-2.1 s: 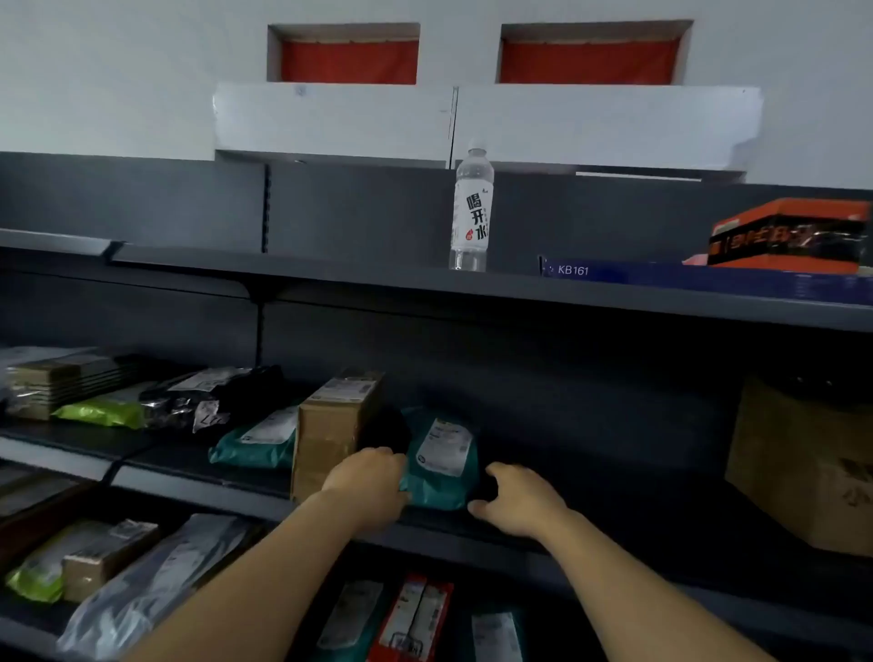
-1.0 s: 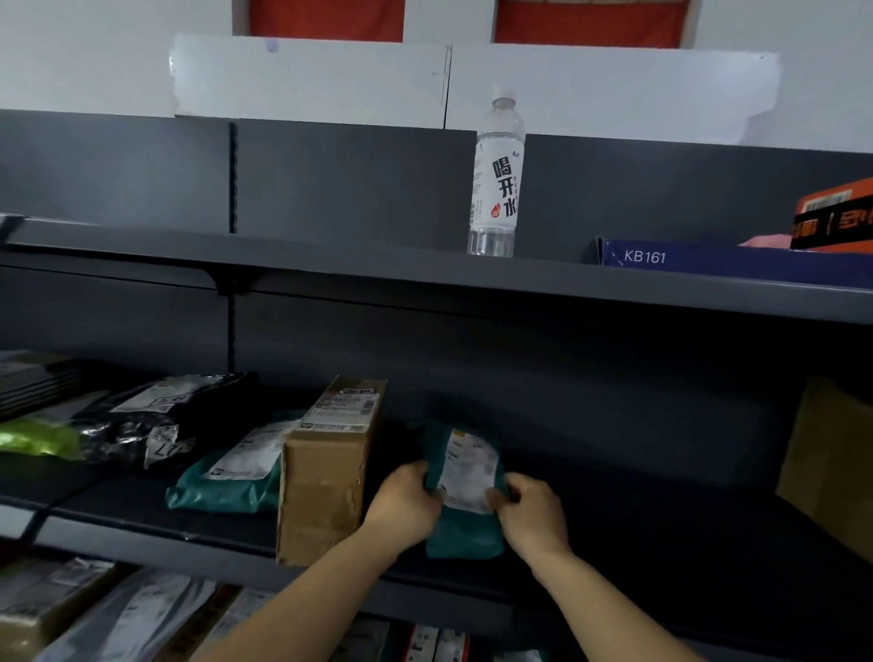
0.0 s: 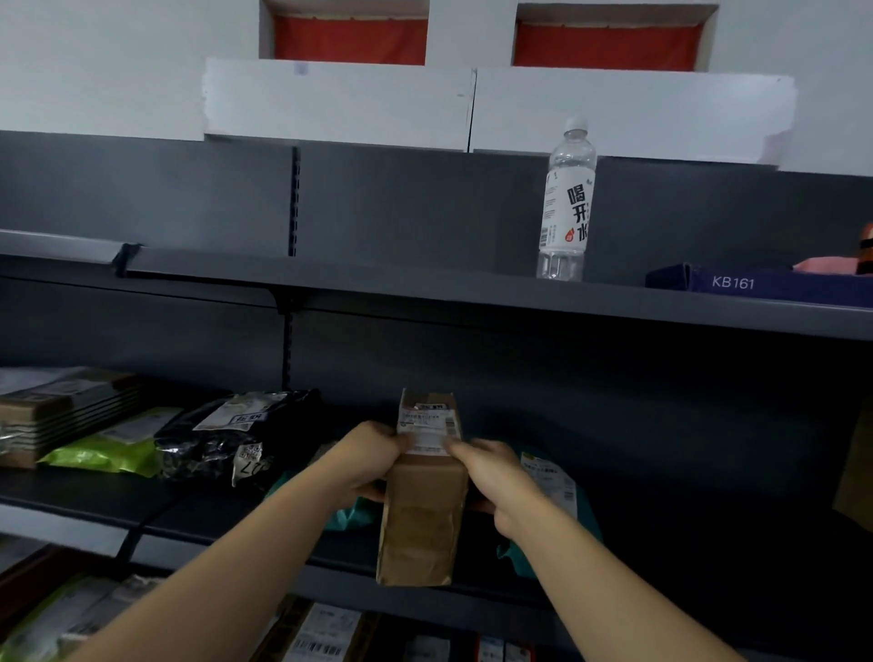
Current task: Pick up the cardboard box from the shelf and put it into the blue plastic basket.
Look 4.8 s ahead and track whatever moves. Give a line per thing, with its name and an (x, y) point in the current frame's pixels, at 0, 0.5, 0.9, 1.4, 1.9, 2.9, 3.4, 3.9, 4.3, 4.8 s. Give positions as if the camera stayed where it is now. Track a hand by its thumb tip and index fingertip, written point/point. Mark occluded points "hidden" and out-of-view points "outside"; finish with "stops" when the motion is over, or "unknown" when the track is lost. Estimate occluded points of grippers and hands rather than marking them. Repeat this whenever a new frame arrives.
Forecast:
long cardboard box: (424, 485) (440, 483) (548, 643) hidden hidden hidden outside outside outside outside
left hand: (414, 432)/(416, 444) (423, 483)/(436, 459) outside/(541, 625) unknown
right hand: (442, 435)/(440, 445) (460, 497)/(466, 467) outside/(584, 618) unknown

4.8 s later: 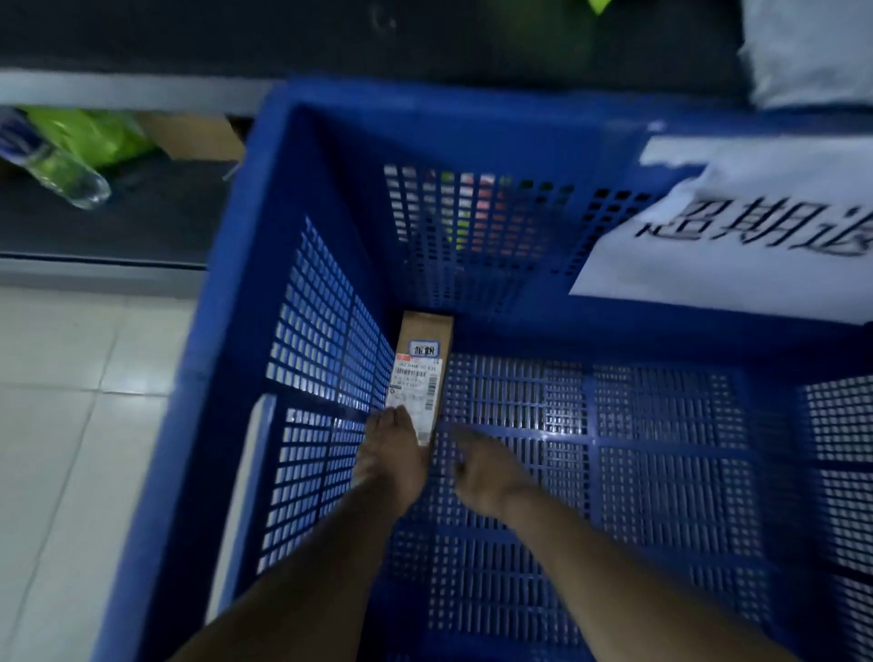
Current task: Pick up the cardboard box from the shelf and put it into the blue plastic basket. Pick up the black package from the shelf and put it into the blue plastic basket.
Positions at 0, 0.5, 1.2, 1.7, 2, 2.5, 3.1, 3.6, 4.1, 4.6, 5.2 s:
left hand: (414, 445)/(400, 409) (358, 488)/(379, 348) unknown
right hand: (450, 470)/(439, 425) (585, 412)/(549, 303) unknown

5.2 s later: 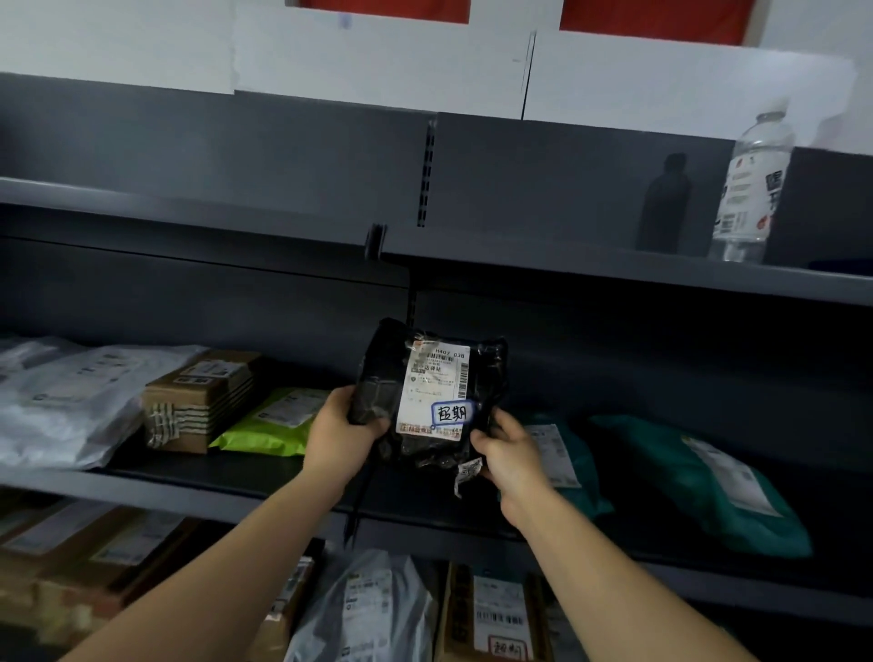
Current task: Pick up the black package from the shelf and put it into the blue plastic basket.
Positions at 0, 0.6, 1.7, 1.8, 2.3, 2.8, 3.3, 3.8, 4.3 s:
black plastic package: (431, 397) (586, 563) hidden hidden hidden outside outside outside outside
left hand: (386, 422)/(365, 392) (539, 656)/(476, 585) unknown
right hand: (470, 439)/(482, 409) (707, 656)/(708, 582) unknown

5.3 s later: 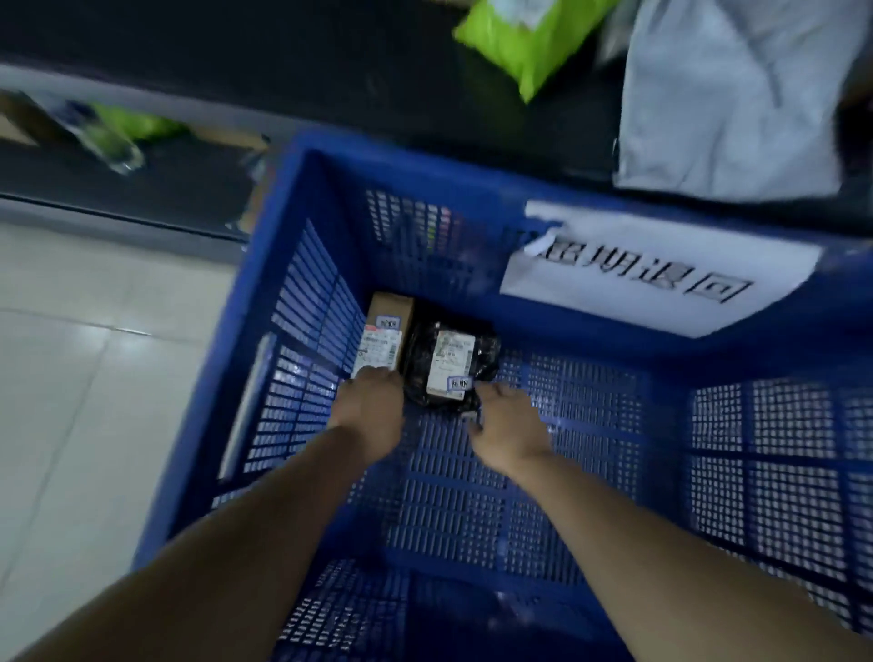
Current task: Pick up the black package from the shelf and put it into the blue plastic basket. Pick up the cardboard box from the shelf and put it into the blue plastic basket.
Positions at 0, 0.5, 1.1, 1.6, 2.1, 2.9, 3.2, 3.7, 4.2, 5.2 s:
left hand: (393, 411)/(388, 386) (4, 325)/(39, 247) unknown
right hand: (466, 417)/(475, 377) (199, 261)/(223, 130) unknown

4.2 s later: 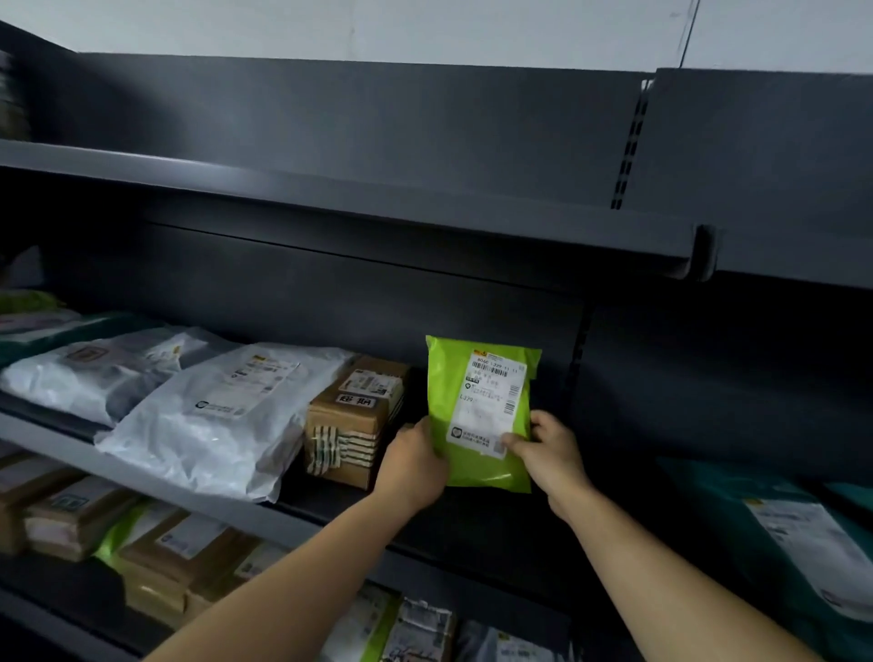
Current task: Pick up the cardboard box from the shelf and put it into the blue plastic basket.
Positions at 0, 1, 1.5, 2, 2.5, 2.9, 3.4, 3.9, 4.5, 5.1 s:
lime green plastic mailer: (480, 414) (512, 466) stops
cardboard box with striped tape: (359, 419) (367, 408) (412, 393) (487, 554) outside hidden hidden hidden hidden hidden
left hand: (435, 454)/(439, 437) (334, 389)/(340, 402) (352, 444)/(364, 409) outside/(423, 623) unknown
right hand: (502, 439)/(510, 420) (384, 409)/(381, 411) (427, 455)/(447, 420) outside/(536, 601) unknown

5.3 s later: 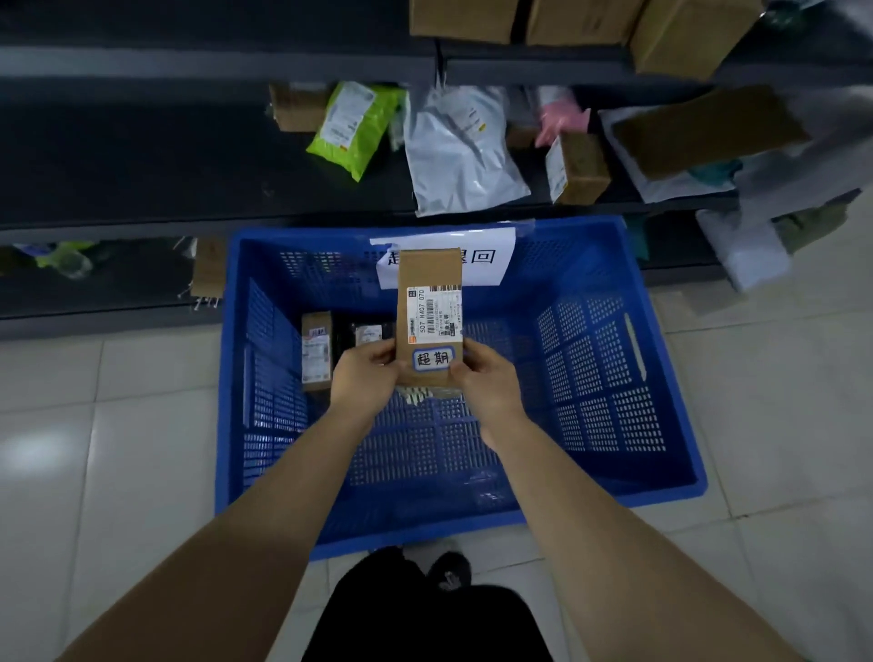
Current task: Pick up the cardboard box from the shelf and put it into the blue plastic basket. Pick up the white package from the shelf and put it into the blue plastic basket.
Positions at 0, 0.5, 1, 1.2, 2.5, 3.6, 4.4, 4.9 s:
cardboard box with striped tape: (431, 319) (442, 325) (428, 341) (423, 342) (412, 309) hidden hidden hidden
left hand: (404, 362)/(395, 340) (426, 356)/(419, 343) (415, 365)/(411, 356) (408, 363)/(412, 354) (343, 358)/(340, 341) unknown
right hand: (452, 362)/(444, 339) (461, 354)/(452, 342) (443, 362)/(439, 355) (436, 361)/(432, 355) (396, 342)/(393, 322) unknown

